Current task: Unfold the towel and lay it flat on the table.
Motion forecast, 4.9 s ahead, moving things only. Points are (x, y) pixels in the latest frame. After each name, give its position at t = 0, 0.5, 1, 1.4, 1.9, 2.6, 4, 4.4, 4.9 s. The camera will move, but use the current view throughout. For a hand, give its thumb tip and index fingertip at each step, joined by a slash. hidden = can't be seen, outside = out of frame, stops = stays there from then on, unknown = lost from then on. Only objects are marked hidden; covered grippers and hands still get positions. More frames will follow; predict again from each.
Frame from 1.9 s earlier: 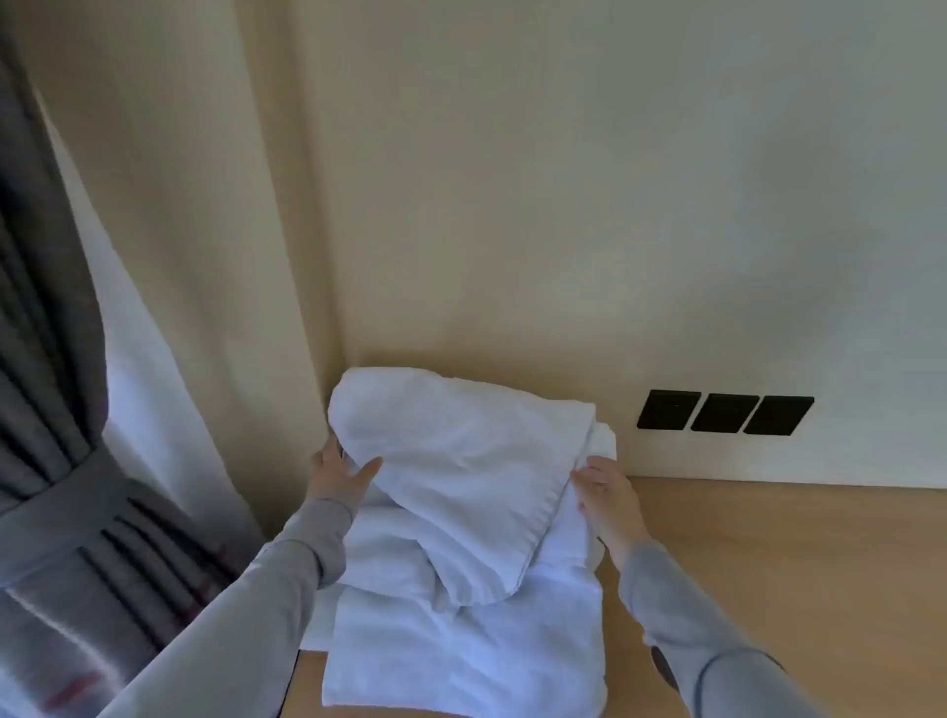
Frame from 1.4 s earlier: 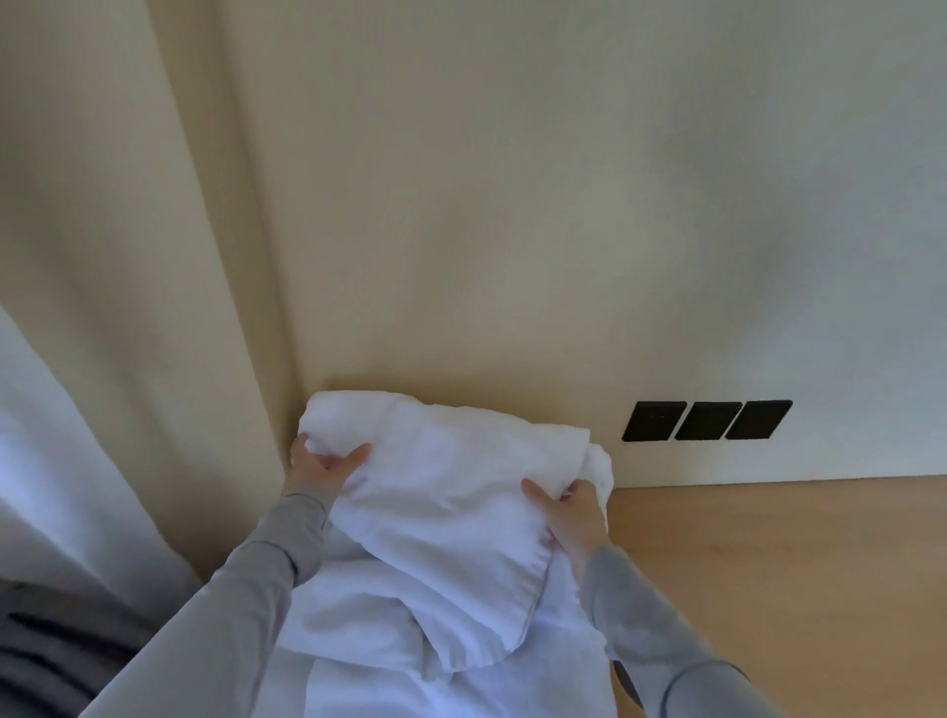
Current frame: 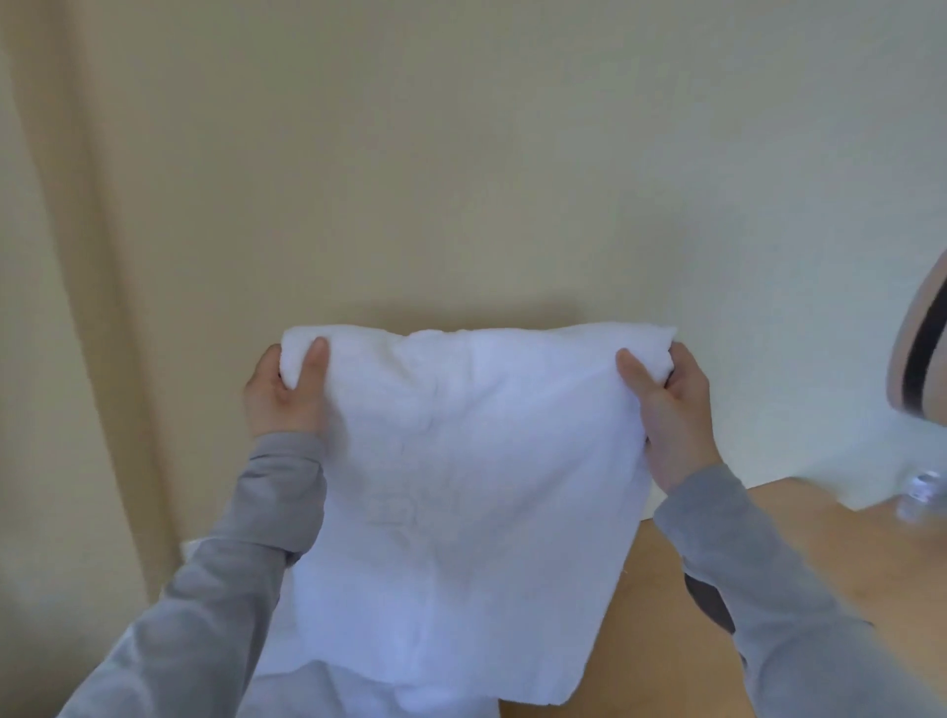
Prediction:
white U Hotel towel: (466, 489) (716, 535) (757, 574) (765, 585) (732, 600) (715, 594) (687, 690) (733, 653) (726, 637)
left hand: (316, 340)/(306, 378) (587, 369)/(565, 408) (668, 388)/(643, 421) (683, 486)/(642, 478) (666, 667)/(614, 663) (626, 639)/(601, 648) (684, 691)/outside (768, 621)/(701, 594) (762, 619)/(693, 597)
right hand: (620, 352)/(625, 348) (895, 401)/(915, 404) (929, 478)/(921, 476) (821, 557)/(826, 559) (821, 577)/(799, 591) (801, 514)/(796, 506) unknown

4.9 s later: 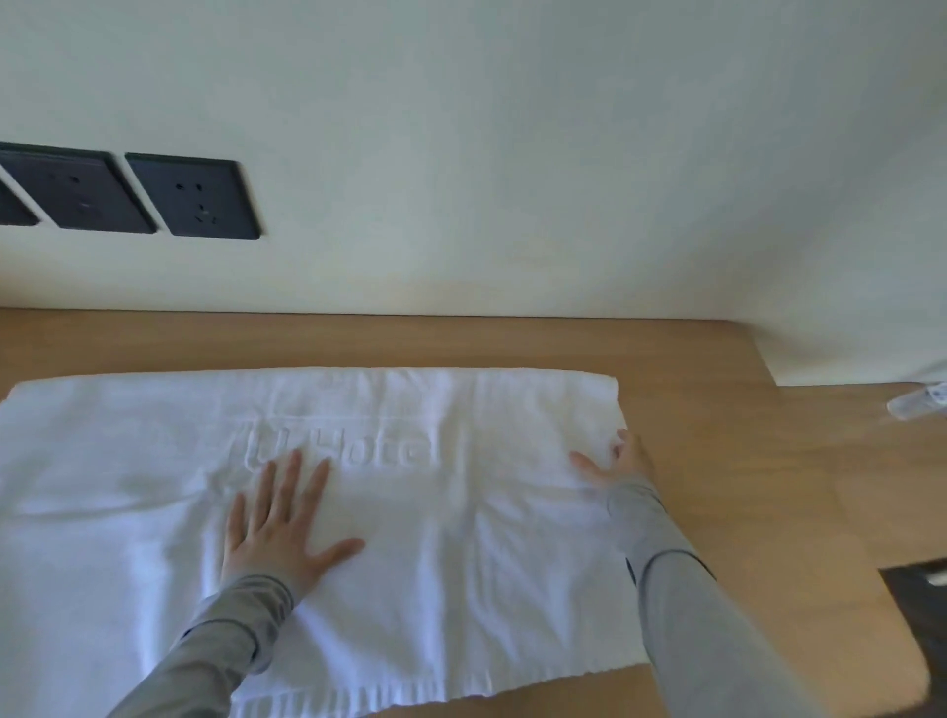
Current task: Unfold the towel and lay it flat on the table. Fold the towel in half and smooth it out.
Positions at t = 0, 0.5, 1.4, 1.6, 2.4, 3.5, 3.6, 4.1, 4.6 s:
white U Hotel towel: (311, 526) (311, 522) (341, 529) (341, 529) (223, 553) (181, 560) (184, 555) (110, 539) (93, 534)
left hand: (357, 534)/(314, 454) (353, 528)/(308, 447) (265, 578)/(204, 512) (98, 609)/(20, 560) outside outside outside outside outside
right hand: (570, 455)/(616, 433) (598, 511)/(630, 515) (641, 578)/(669, 559) (488, 527)/(490, 503) outside outside outside outside (13, 401)/outside

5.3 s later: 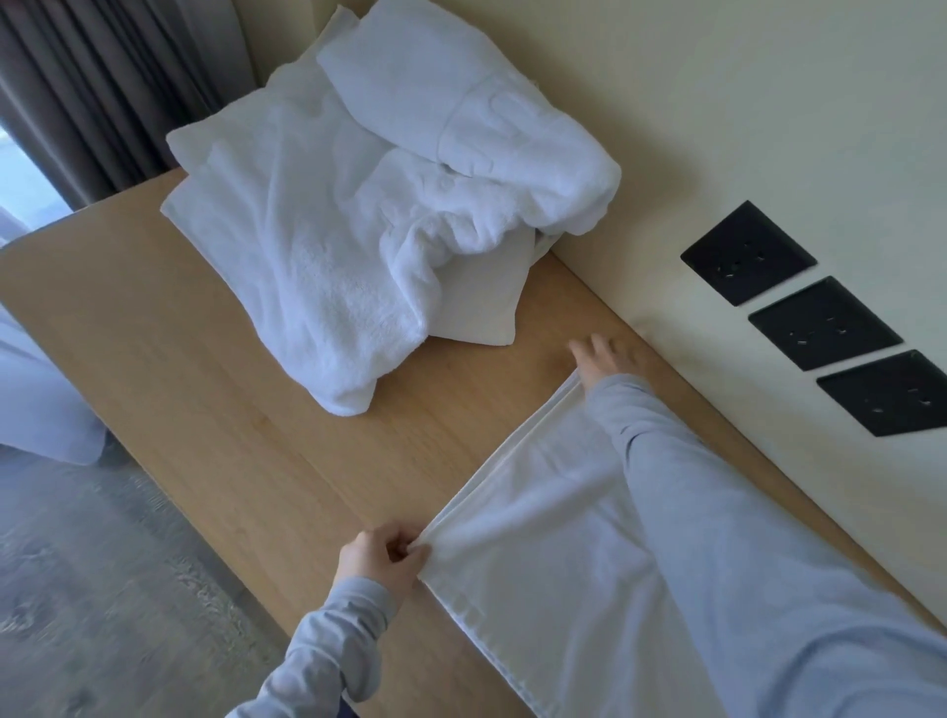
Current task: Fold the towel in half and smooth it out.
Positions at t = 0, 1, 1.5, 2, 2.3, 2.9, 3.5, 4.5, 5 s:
white U Hotel towel: (621, 592) (771, 706) (722, 679) (722, 661) (727, 648) (633, 596) (646, 578) hidden hidden
left hand: (423, 546)/(428, 542) (483, 519)/(488, 536) (443, 530)/(440, 535) (455, 552)/(431, 530) (465, 553)/(446, 548) (441, 558)/(439, 540) (433, 484)/(429, 478) unknown
right hand: (593, 391)/(577, 345) (682, 682)/(685, 677) (567, 697)/(583, 710) (542, 707)/outside (571, 503)/(554, 483) (600, 391)/(575, 374) (666, 351)/(671, 336) unknown

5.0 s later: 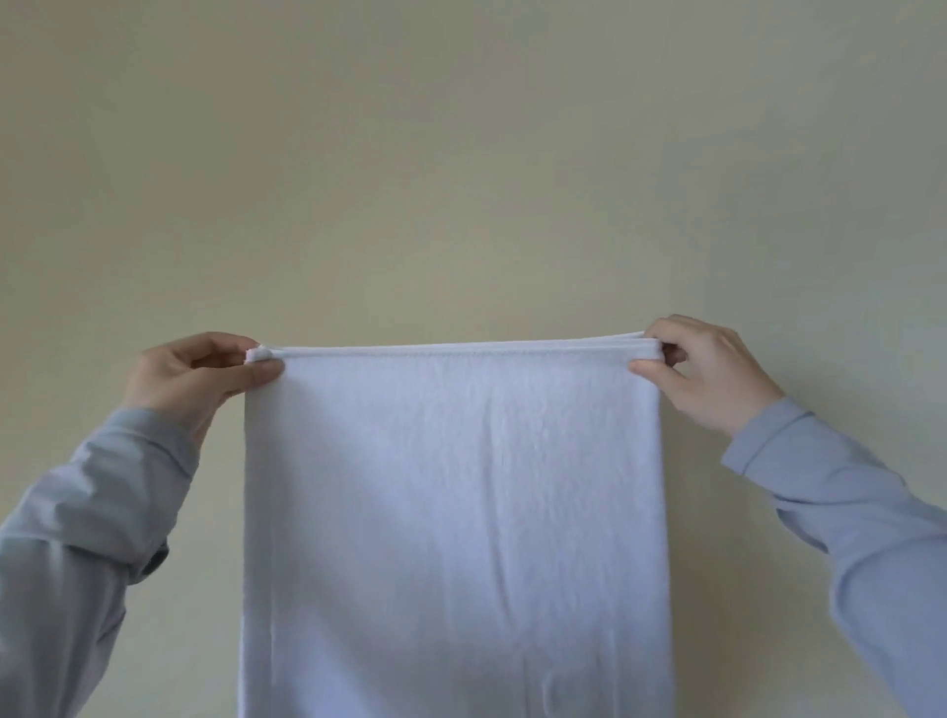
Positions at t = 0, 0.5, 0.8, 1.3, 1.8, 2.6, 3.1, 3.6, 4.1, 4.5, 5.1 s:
white U Hotel towel: (459, 563) (472, 568) (466, 572) (464, 560) (678, 578) outside outside outside stops
left hand: (276, 368)/(268, 357) (272, 352)/(264, 339) (250, 346)/(236, 334) (279, 358)/(261, 341) (540, 403)/(512, 387) outside outside outside outside outside outside
right hand: (635, 362)/(648, 365) (660, 360)/(651, 347) (651, 330)/(664, 329) (680, 352)/(689, 350) (895, 347)/(895, 342) outside outside outside outside outside outside

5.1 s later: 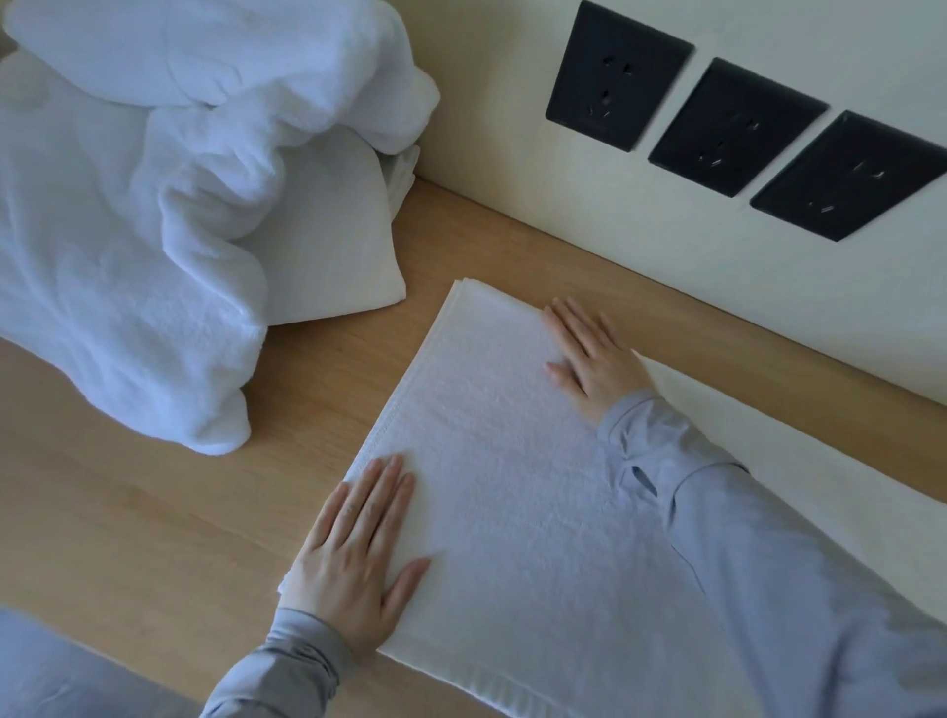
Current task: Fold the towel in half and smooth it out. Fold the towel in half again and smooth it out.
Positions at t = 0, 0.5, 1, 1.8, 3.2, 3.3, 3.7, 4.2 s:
left hand: (424, 553)/(402, 478) (425, 546)/(401, 477) (424, 547)/(400, 474) (442, 550)/(404, 488) (615, 567)/(569, 505) (612, 569)/(571, 499) (608, 569)/(576, 494) (617, 571)/(577, 496)
right hand: (550, 363)/(549, 315) (432, 547)/(427, 473) (685, 411)/(696, 368) (553, 593)/(547, 526) (653, 586)/(640, 522) (720, 542)/(708, 485) (806, 492)/(829, 447) (820, 670)/(818, 606)

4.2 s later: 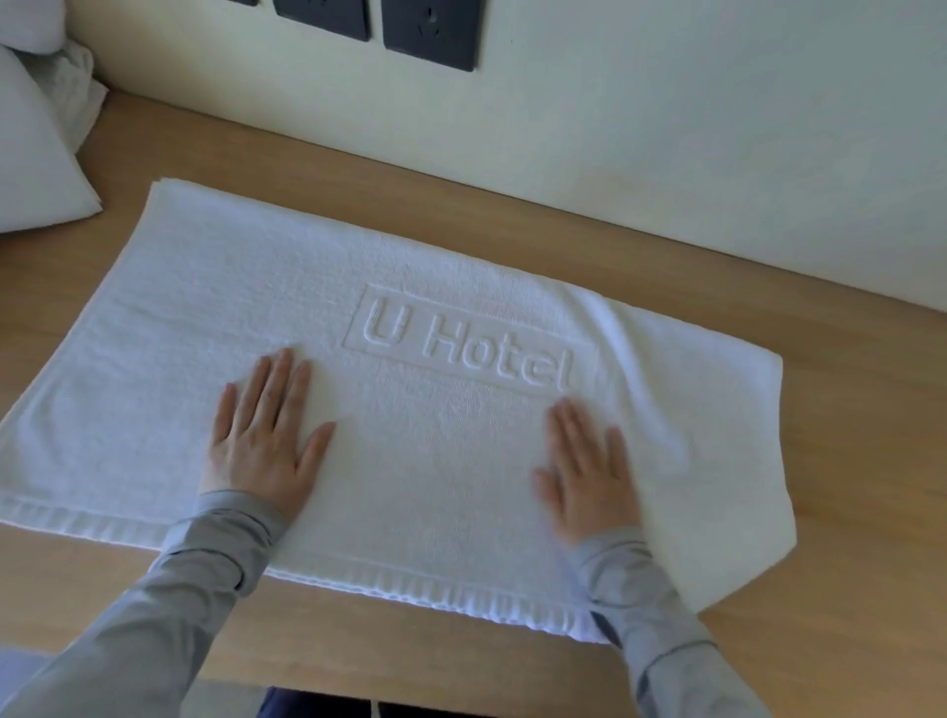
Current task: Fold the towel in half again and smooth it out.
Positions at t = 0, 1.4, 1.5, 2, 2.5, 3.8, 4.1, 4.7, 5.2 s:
white U Hotel towel: (429, 415) (429, 415) (429, 415) (460, 417) (464, 421) (464, 421) (475, 420) (447, 420) (447, 417)
left hand: (327, 417)/(300, 365) (547, 432)/(517, 384) stops
right hand: (542, 469)/(554, 422) (694, 362)/(691, 320) (702, 357)/(695, 316) (767, 340)/(768, 346) (766, 329)/(787, 313) (764, 490)/(759, 480) (756, 466)/(756, 450) (745, 524)/(755, 496) (759, 600)/(768, 582)

